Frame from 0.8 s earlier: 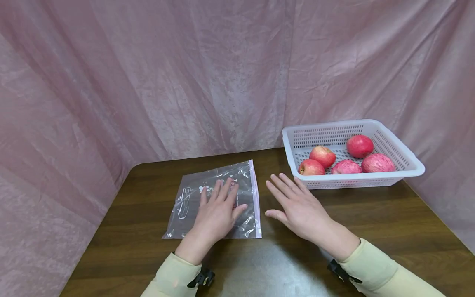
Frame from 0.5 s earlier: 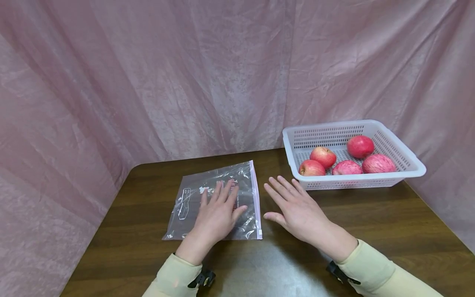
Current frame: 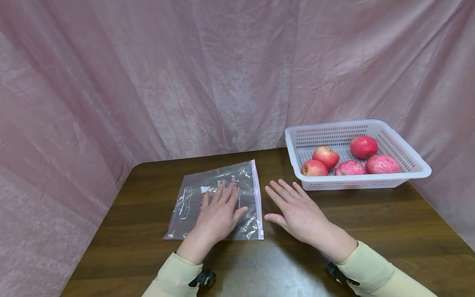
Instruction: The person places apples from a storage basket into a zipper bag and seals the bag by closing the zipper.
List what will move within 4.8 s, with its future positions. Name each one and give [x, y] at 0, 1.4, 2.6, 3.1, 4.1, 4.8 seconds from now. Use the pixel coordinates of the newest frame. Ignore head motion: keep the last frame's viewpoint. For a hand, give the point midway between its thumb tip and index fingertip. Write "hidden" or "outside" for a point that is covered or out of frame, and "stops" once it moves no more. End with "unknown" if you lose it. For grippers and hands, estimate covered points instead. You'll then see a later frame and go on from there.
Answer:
right hand: [264, 202] [257, 214] [255, 225] [256, 228] [258, 229] [260, 219]

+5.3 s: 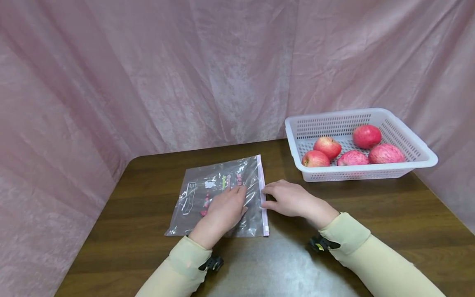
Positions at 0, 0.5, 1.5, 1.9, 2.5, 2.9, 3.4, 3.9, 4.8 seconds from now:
clear plastic zipper bag: [220, 198] [221, 199] [221, 197] [221, 196] [222, 192] [224, 191] [223, 191] [221, 194] [218, 210]
left hand: [243, 201] [245, 197] [241, 191] [238, 188] [237, 181] [239, 184] [242, 171] [244, 165] [240, 165]
right hand: [260, 199] [261, 200] [261, 185] [262, 186] [259, 193] [258, 187] [256, 185] [251, 189] [251, 195]

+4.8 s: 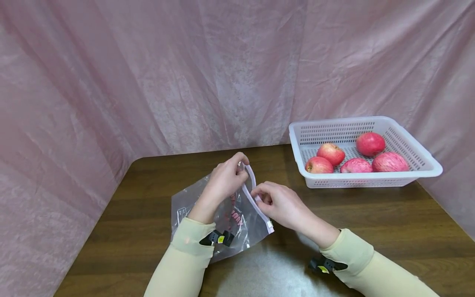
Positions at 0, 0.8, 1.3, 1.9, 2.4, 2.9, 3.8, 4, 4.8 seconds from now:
clear plastic zipper bag: [221, 214] [228, 210] [228, 187] [229, 187] [234, 184] [233, 185] [235, 189] stops
left hand: [243, 169] [243, 173] [239, 170] [244, 177] [235, 169] [224, 168] [239, 172] [243, 174] [238, 172]
right hand: [254, 199] [259, 185] [265, 183] [261, 197] [260, 196] [264, 199] [264, 194] [262, 191] [264, 189]

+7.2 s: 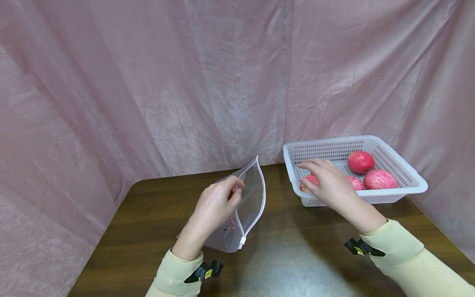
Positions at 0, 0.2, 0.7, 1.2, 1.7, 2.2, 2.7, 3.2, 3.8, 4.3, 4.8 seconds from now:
red and yellow apple: hidden [322, 172] [322, 172] [322, 172] [322, 172] [322, 172] [321, 172] [323, 174] [327, 167] [323, 161] [313, 157]
right hand: [296, 173] [301, 170] [310, 168] [313, 169] [317, 172] [319, 172] [317, 172] [317, 175] [321, 167] [318, 160] [309, 156]

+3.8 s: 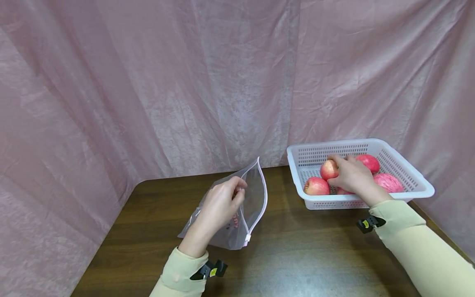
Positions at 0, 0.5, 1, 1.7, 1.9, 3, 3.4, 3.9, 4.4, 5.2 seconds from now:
red and yellow apple: [332, 170] [327, 163] [317, 159] [296, 165] [293, 166] [267, 178] [261, 185] [260, 187] [262, 190] [264, 193]
right hand: [325, 170] [322, 162] [313, 158] [291, 164] [289, 165] [264, 178] [258, 184] [257, 187] [258, 188] [260, 191]

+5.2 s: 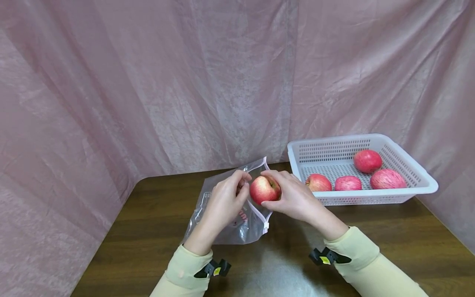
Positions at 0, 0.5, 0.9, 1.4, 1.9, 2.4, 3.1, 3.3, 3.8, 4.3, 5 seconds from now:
red and yellow apple: [263, 191] [264, 192] [264, 194] [266, 197] [266, 198] [262, 207] [254, 205] [249, 205] [239, 211] [237, 208] [232, 211]
left hand: [246, 182] [247, 183] [247, 183] [249, 185] [251, 185] [249, 184] [241, 177] [240, 177] [235, 175] [235, 178] [234, 184]
right hand: [260, 188] [260, 191] [258, 193] [257, 197] [257, 198] [258, 197] [257, 192] [256, 195] [261, 199] [261, 199] [264, 192]

